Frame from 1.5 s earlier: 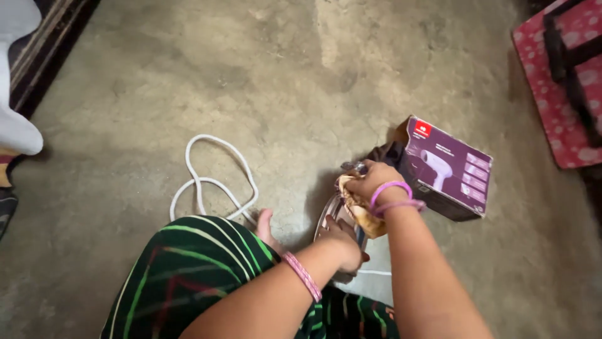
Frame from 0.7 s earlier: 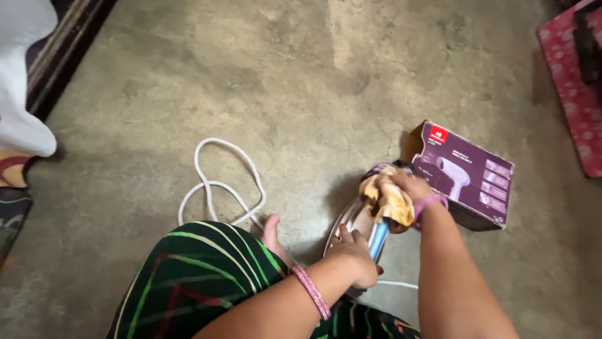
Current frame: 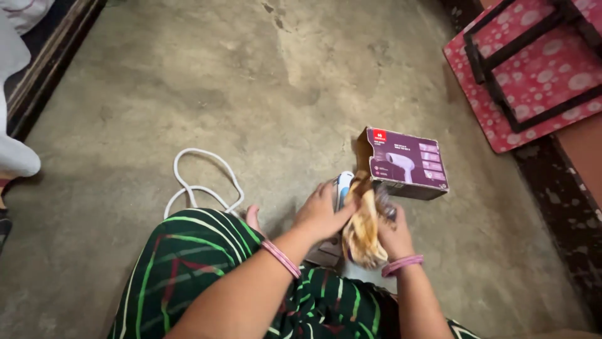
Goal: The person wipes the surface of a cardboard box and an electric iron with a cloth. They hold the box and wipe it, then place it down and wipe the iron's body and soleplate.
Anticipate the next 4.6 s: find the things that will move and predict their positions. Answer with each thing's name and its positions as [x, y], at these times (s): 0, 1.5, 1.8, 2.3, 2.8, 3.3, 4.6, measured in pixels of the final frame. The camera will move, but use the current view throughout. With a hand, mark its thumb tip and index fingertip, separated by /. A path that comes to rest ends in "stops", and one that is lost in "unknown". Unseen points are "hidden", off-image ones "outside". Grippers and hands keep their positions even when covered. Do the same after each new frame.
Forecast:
white and blue electric iron: [333, 217] [336, 220] [337, 220] [338, 222] [341, 220] [327, 247] [343, 215]
yellow and dark brown patterned cloth: [364, 224] [300, 218] [305, 216] [323, 192] [316, 203] [361, 202] [367, 205]
left hand: [355, 213]/[331, 187] [311, 240]/[305, 236] [317, 242]/[312, 234] [327, 207]/[326, 201] [316, 226]/[313, 220] [342, 191]/[356, 199] [344, 257]/[338, 220]
right hand: [368, 218]/[374, 206] [334, 229]/[350, 204] [335, 229]/[350, 202] [336, 231]/[353, 203] [337, 228]/[355, 203] [366, 227]/[384, 200] [347, 248]/[353, 234]

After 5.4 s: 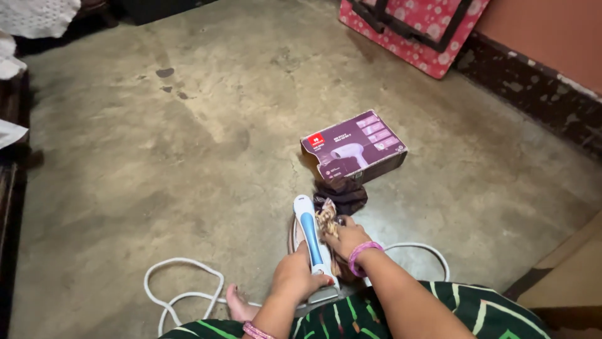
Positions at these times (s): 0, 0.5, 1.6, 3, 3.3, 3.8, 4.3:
white and blue electric iron: [312, 245] [309, 244] [303, 241] [300, 237] [289, 253] [296, 243] [310, 245]
yellow and dark brown patterned cloth: [335, 211] [336, 215] [339, 206] [320, 228] [306, 220] [330, 222] [351, 255]
left hand: [329, 282]/[310, 245] [324, 277]/[308, 241] [329, 275]/[302, 234] [315, 275]/[291, 234] [314, 278]/[304, 268] [322, 277]/[304, 256] [324, 258]/[314, 235]
right hand: [326, 240]/[330, 229] [334, 262]/[316, 253] [331, 243]/[323, 227] [321, 232]/[329, 206] [301, 242]/[290, 214] [317, 219]/[318, 215] [338, 279]/[337, 264]

